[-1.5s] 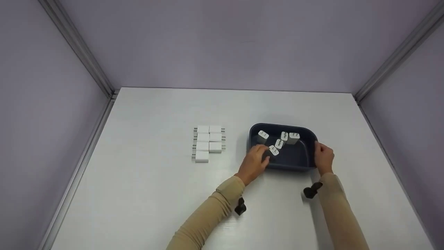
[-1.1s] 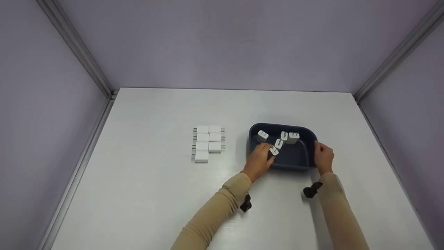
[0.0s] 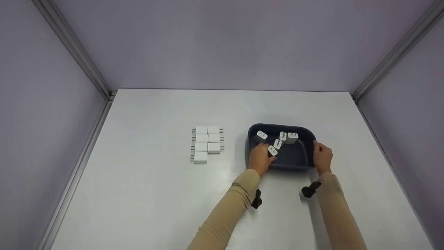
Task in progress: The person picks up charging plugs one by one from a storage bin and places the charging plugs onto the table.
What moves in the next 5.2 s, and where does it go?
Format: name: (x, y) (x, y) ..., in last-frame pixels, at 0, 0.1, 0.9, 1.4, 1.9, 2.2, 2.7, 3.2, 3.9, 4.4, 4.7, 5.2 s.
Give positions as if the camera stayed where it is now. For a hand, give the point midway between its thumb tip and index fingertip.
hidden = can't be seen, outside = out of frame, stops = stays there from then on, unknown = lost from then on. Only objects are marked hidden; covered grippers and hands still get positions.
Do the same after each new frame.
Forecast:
white charging plug: (272, 151) (272, 152) (271, 151) (272, 150) (272, 148) (271, 147) (270, 144) (263, 143) (254, 141) (246, 143) (242, 144) (240, 151)
left hand: (272, 151) (272, 151) (271, 152) (271, 149) (272, 147) (272, 144) (271, 141) (265, 140) (255, 138) (248, 139) (245, 141) (242, 148)

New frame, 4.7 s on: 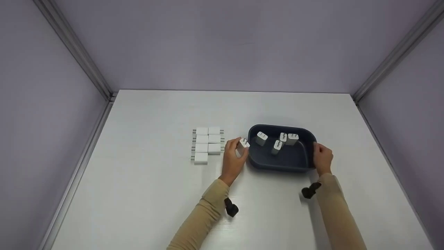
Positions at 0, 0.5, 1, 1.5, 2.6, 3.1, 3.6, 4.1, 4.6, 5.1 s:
white charging plug: (243, 145) (240, 152) (235, 157) (228, 157) (218, 157) (216, 158) stops
left hand: (245, 142) (243, 149) (238, 155) (230, 155) (224, 156) (222, 155) (222, 156) (227, 157) (233, 157) (249, 158)

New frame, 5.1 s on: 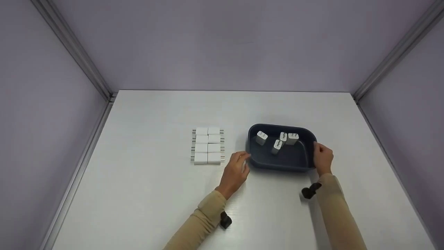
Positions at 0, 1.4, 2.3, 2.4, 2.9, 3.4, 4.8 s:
left hand: (249, 158) (254, 149) (255, 150) (256, 149) (261, 145) (265, 141) (265, 139)

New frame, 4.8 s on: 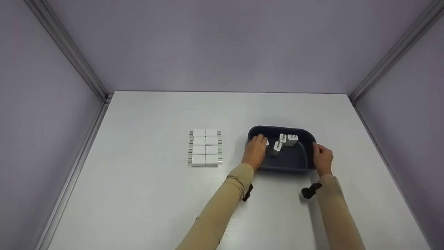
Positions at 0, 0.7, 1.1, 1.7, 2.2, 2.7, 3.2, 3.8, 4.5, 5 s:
white charging plug: (265, 142) (265, 146) (265, 145) (264, 140) (257, 134) (249, 131) (240, 135) (239, 138) (239, 142) (230, 136)
left hand: (264, 141) (263, 144) (264, 143) (265, 138) (259, 131) (251, 128) (242, 133) (241, 137) (238, 140) (234, 137)

